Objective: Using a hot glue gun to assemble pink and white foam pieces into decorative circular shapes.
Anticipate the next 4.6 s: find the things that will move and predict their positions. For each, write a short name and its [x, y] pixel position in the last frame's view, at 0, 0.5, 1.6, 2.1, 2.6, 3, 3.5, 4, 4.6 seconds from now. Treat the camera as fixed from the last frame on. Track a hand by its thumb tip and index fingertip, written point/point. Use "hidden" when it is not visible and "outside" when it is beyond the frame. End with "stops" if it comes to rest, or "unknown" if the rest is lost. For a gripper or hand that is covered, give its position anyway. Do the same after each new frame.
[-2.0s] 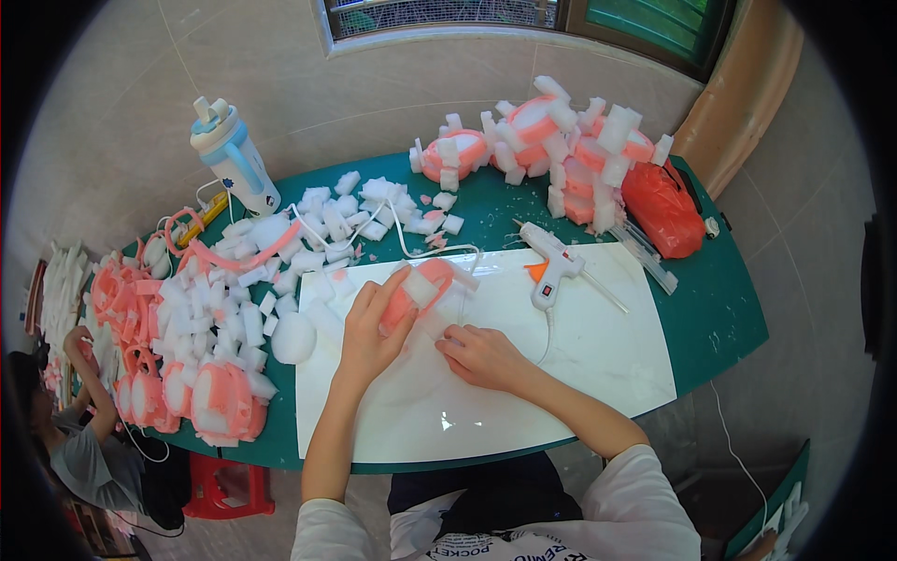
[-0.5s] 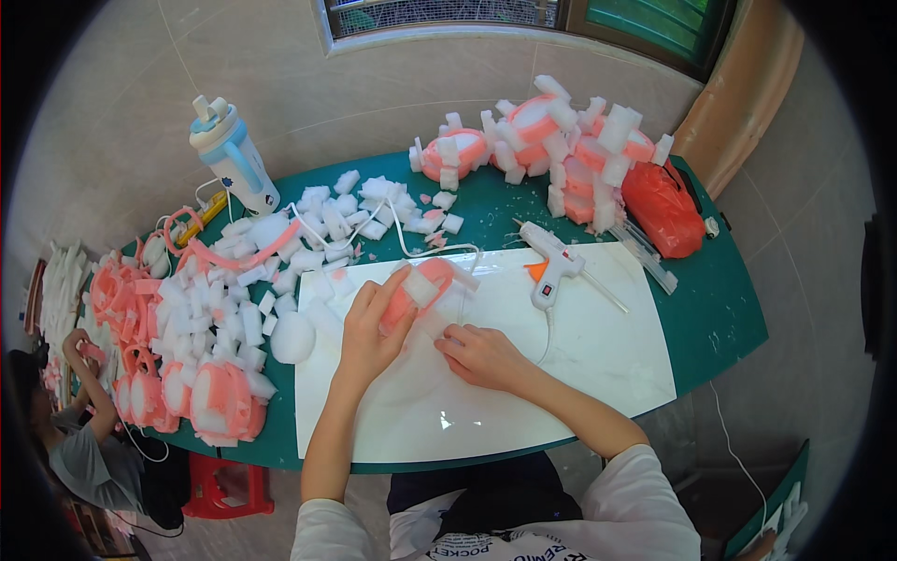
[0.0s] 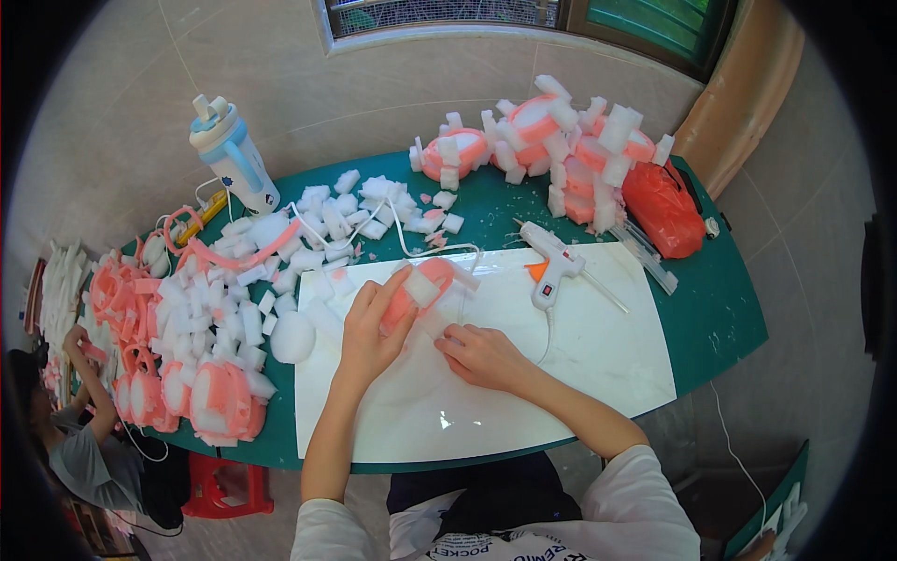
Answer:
left hand: [411, 312]/[404, 270] [411, 310]/[405, 269] [411, 310]/[404, 266] [413, 310]/[405, 266] [411, 309]/[404, 266] [410, 308]/[403, 265] [402, 303]/[388, 257] [396, 302]/[372, 252] [400, 304]/[380, 253]

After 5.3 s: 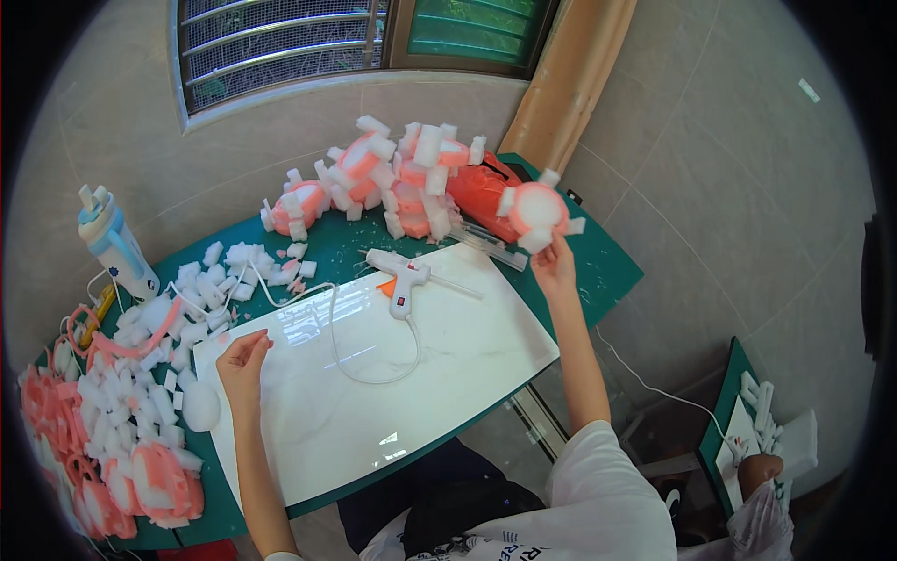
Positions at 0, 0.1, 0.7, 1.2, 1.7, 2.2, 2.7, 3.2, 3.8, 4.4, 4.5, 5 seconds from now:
pink foam ring with white disc and several blocks: [537, 212] [551, 220] [525, 245] [526, 255] stops
pink foam ring with white disc and tab: [161, 478] [161, 478] [161, 478] [161, 478] [161, 478] [161, 478] [158, 480] [113, 485] stops
pink foam ring with white disc and side blocks: hidden hidden hidden hidden hidden hidden hidden [171, 481] [171, 481] [141, 460] [154, 441] [329, 336]
left hand: [263, 339]/[264, 332] [266, 340]/[266, 334] [268, 337]/[267, 336] [275, 328]/[283, 325] [201, 431]/[187, 423] [172, 536]/[148, 530] [176, 516]/[149, 503] [134, 511]/[113, 505] [139, 508]/[117, 499] [169, 497]/[150, 485] [172, 485]/[161, 472] [281, 366]/[294, 343]
right hand: [553, 229]/[547, 229] [565, 235]/[560, 238] [544, 252]/[543, 259] [564, 256]/[571, 259] [506, 270]/[502, 266] [488, 280]/[485, 277] [488, 281]/[484, 280] [473, 288]/[470, 285] [456, 301]/[451, 298] [451, 307]/[447, 306] [443, 312]/[439, 312] [347, 320]/[331, 305]

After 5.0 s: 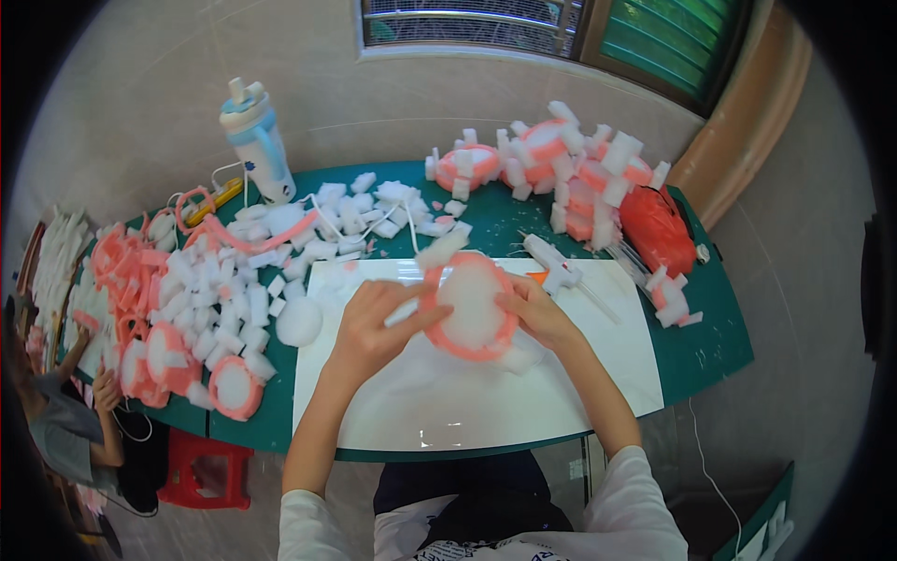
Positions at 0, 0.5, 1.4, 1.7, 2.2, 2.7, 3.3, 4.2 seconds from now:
pink foam ring with white disc and side blocks: [469, 304] [462, 281] [417, 257] [419, 262] [419, 269] stops
white hot glue gun: [555, 266] [555, 266] [555, 255] [560, 225] [510, 273] stops
left hand: [411, 317]/[439, 300] [438, 303]/[433, 284] [402, 273]/[393, 264] [405, 277]/[395, 264] [415, 287]/[400, 274] stops
right hand: [492, 295]/[479, 275] [493, 296]/[496, 281] [547, 274]/[550, 283] [552, 264]/[540, 258] [499, 314]/[483, 302] [493, 307]/[484, 307] [496, 305]/[490, 309] [495, 308]/[494, 315]

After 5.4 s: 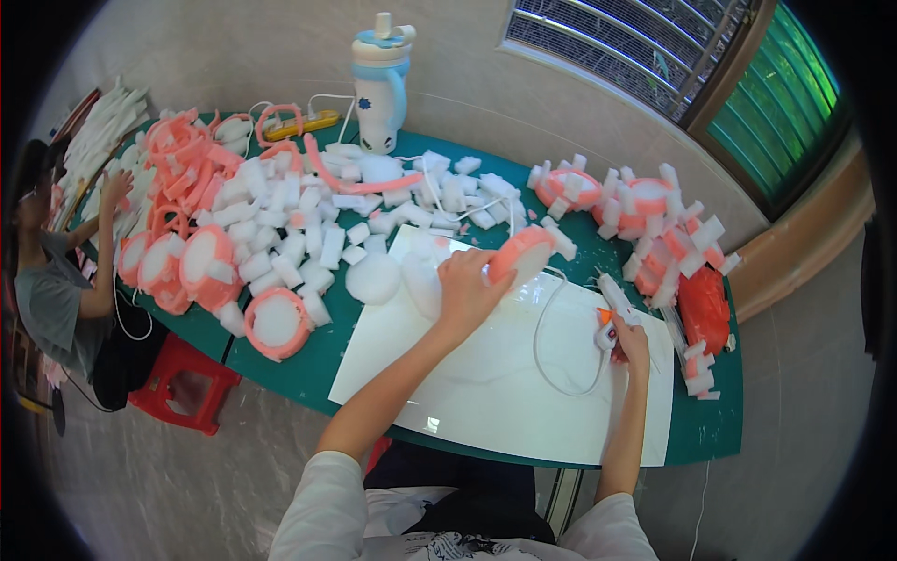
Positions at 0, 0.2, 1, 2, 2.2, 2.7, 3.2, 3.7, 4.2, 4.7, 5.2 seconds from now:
pink foam ring with white disc and side blocks: [521, 259] [528, 261] [530, 256] [528, 290] [530, 295] [531, 299] [529, 298] [527, 295] [539, 289] [538, 286] [531, 294]
small white foam block: hidden hidden [367, 240] [566, 280] [563, 285] [559, 293] [555, 294] [554, 289] [569, 286] stops
left hand: [512, 276]/[496, 259] [518, 279]/[502, 260] [518, 279]/[507, 258] [523, 305]/[514, 284] [524, 311]/[516, 291] [521, 313]/[517, 292] [519, 313]/[515, 293] [519, 308]/[516, 288] [479, 274]/[486, 259] [506, 308]/[502, 284] [503, 280]/[500, 275]
right hand: [615, 312]/[613, 335] [608, 304]/[616, 318] [360, 242]/[359, 233] [567, 307]/[579, 286] [564, 313]/[574, 292] [555, 317]/[566, 288] [552, 318]/[559, 288] [549, 315]/[558, 285] [562, 306]/[573, 278] [566, 301]/[579, 277] [570, 295]/[573, 286]

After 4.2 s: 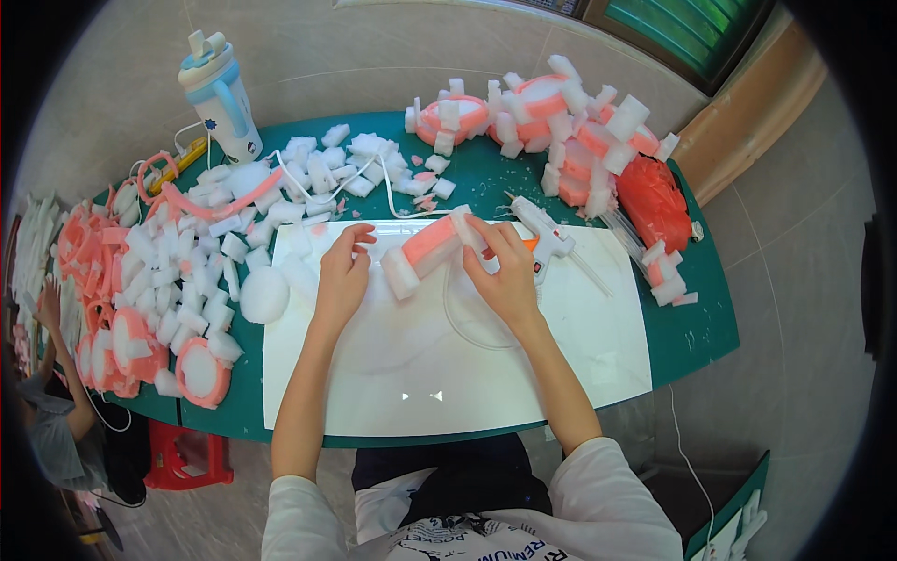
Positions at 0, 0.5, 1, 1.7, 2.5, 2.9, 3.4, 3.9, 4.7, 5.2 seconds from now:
pink foam ring with white disc and side blocks: [432, 244] [434, 240] [428, 251] [425, 263] [420, 256] [414, 252] [411, 252] [408, 247] [415, 249] [420, 251]
left hand: [365, 249]/[371, 229] [410, 274]/[399, 249] [391, 247]/[391, 241] [401, 254]/[397, 237] [420, 280]/[393, 221] [417, 277]/[385, 218] [416, 276]/[386, 221] [412, 271]/[380, 214] [418, 270]/[391, 219] [425, 275]/[391, 221]
right hand: [465, 254]/[468, 218] [468, 247]/[474, 215] [471, 239]/[476, 225] [468, 235]/[475, 252] [465, 241]/[474, 243] [460, 248]/[469, 236] [455, 255]/[464, 238] [455, 256]/[462, 228] [450, 261]/[449, 243] [451, 254]/[452, 243]

